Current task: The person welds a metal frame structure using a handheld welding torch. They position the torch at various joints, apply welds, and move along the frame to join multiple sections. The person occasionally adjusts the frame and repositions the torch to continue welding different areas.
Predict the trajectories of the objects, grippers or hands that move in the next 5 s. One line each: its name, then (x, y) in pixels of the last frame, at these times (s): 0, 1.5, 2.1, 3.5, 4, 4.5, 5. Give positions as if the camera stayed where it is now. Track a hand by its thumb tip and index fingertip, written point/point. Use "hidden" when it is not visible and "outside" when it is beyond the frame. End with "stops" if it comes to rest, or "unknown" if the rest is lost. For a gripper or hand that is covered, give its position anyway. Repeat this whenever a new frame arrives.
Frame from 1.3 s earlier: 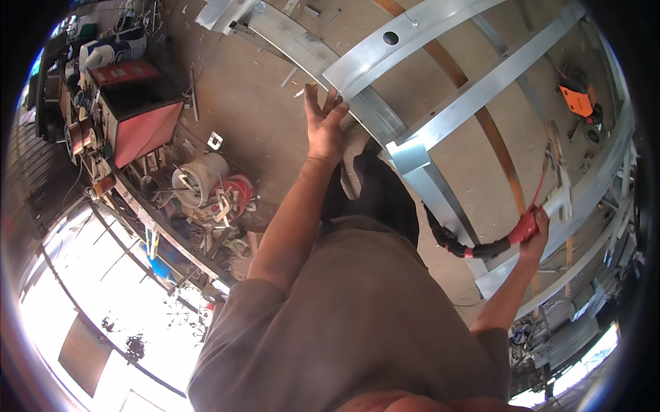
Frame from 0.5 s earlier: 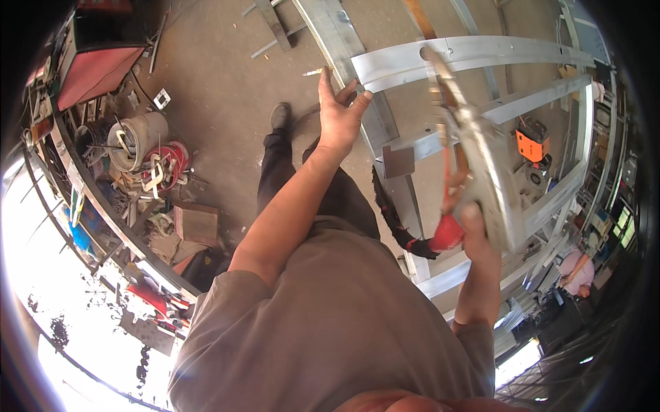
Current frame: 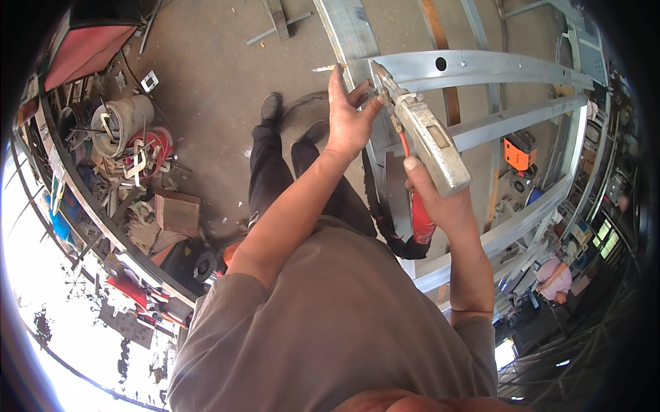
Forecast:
welding torch with silver body and red handle: (423, 144) (413, 140) (410, 138) (408, 135) (408, 135) (501, 240) (466, 257)
cigarette: (324, 69) (322, 68) (321, 68) (317, 66) (316, 66) (301, 60) hidden
left hand: (383, 101)/(337, 70) (378, 101)/(334, 68) (376, 100)/(333, 67) (374, 98)/(332, 66) (373, 99)/(330, 66) (338, 86)/(316, 54) (337, 61)/(331, 41)
right hand: (408, 161)/(417, 143) (396, 162)/(413, 125) (394, 161)/(413, 119) (390, 160)/(410, 118) (390, 162)/(411, 119) (474, 231)/(498, 210) (452, 255)/(468, 250)

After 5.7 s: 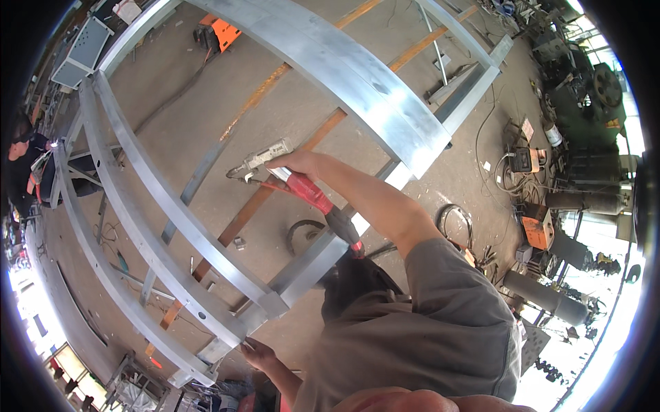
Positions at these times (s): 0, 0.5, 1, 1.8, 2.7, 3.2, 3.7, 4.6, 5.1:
welding torch with silver body and red handle: (274, 167) (279, 166) (284, 165) (293, 159) (291, 169) (291, 169) (291, 169) hidden hidden
cigarette: hidden hidden hidden hidden hidden (525, 277) (598, 207) (536, 90) (503, 86)
left hand: (244, 341)/(241, 340) (239, 350)/(242, 346) (244, 350)/(242, 342) (258, 340)/(254, 341) (270, 312)/(237, 316) (519, 314)/(531, 282) (599, 201)/(602, 207) (546, 98)/(537, 91) (476, 96)/(471, 90)
right hand: (266, 167)/(267, 174) (273, 164)/(271, 171) (282, 157)/(280, 170) (305, 166)/(310, 161) (412, 267)/(423, 246) (442, 256)/(445, 251) (490, 241)/(485, 242) (513, 129)/(511, 130) (455, 92)/(451, 87)

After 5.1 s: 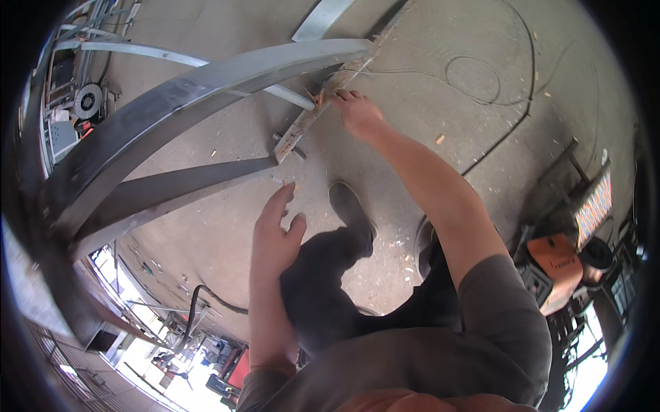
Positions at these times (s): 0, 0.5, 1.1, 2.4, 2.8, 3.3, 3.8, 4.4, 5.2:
cigarette: (230, 344) (258, 200) (266, 211) (274, 206) (278, 202) (288, 196) outside hidden hidden
copper ground clamp: (322, 98) (332, 117) (325, 113) (318, 113) (320, 114) (319, 113) (322, 115) hidden hidden
left hand: (299, 217)/(290, 186) (284, 233)/(269, 204) (292, 249)/(278, 215) (295, 244)/(284, 211) (299, 241)/(289, 208) (306, 234)/(299, 201) (363, 244)/(362, 219) unknown
right hand: (346, 115)/(333, 99) (343, 118)/(332, 111) (324, 119)/(337, 114) (315, 120)/(330, 110) (322, 125)/(335, 121) (320, 124)/(332, 118) (373, 213)/(381, 201) (503, 320)/(507, 310) (255, 349)/(262, 337)

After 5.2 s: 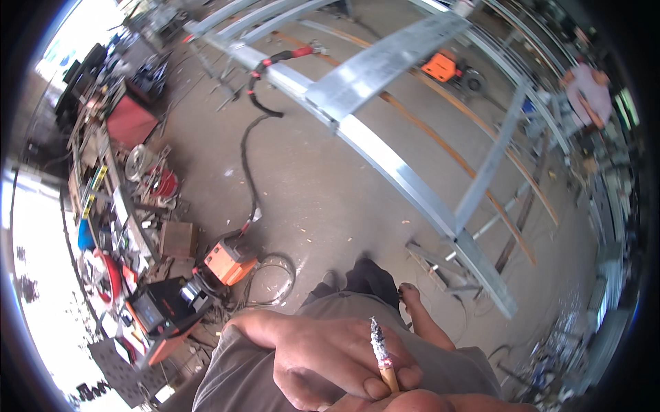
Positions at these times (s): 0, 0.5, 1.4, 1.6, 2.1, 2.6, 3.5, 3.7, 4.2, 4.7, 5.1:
cigarette: (384, 355) (314, 126) hidden hidden hidden hidden hidden hidden hidden hidden hidden
small square metal plate: hidden hidden (238, 43) (238, 43) (240, 49) (218, 46) (219, 38) (218, 39) (215, 39) (222, 41) (222, 40)
left hand: (330, 404)/(371, 397) (305, 161)/(315, 143) (211, 92)/(214, 96) (217, 73)/(219, 77) (236, 56)/(234, 64) (215, 57)/(217, 59) (221, 41)/(223, 47) (219, 44)/(224, 49) (216, 47)/(219, 47) (225, 40)/(228, 50) (226, 41)/(228, 48)
right hand: (400, 286)/(398, 284) (383, 222)/(382, 222) (259, 65)/(264, 67) (253, 52)/(259, 54) (250, 55)/(254, 61) (254, 49)/(260, 53) (223, 49)/(228, 50) (217, 50)/(222, 50) (222, 46)/(226, 46) (227, 48)/(230, 50) (227, 47)/(231, 48)

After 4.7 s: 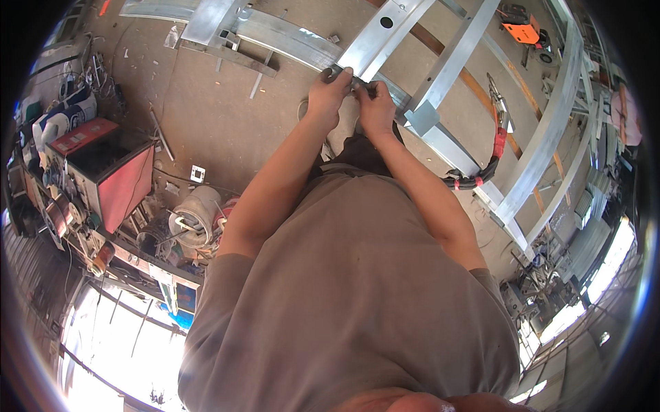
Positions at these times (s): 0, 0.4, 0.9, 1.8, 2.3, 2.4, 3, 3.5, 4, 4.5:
welding torch with silver body and red handle: (501, 115) (501, 115) (501, 115) (501, 115) (501, 115) (501, 115) (498, 117) (529, 133) (487, 100) (440, 112)
left hand: (349, 70)/(335, 69) (353, 71)/(333, 64) (352, 71)/(331, 64) (348, 69)/(331, 67) (347, 70)/(329, 67) (347, 71)/(329, 70) (341, 72)/(336, 78) (345, 75)/(339, 78) (347, 73)/(348, 76) (355, 74)/(352, 74)
right hand: (357, 87)/(365, 90) (360, 86)/(368, 87) (360, 85)/(369, 87) (361, 87)/(367, 85) (361, 89)/(367, 86) (367, 89)/(370, 86) (499, 138)/(494, 144) (520, 149)/(513, 145) (490, 144)/(479, 111) (432, 140)/(428, 96)

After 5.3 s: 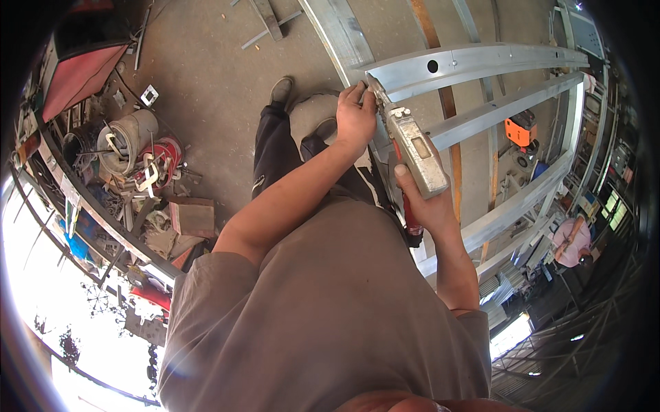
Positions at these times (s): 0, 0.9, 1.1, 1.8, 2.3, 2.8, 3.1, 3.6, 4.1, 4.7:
welding torch with silver body and red handle: (415, 152) (412, 151) (412, 152) (411, 154) (410, 153) (409, 154) (409, 153) (429, 168) (427, 196) (427, 198)
right hand: (399, 169)/(414, 134) (398, 169)/(414, 131) (397, 169)/(414, 131) (397, 170)/(413, 132) (395, 170)/(413, 131) (395, 170)/(413, 132) (395, 169)/(413, 131) (409, 185)/(429, 150) (406, 207)/(426, 173) (402, 207)/(418, 173)

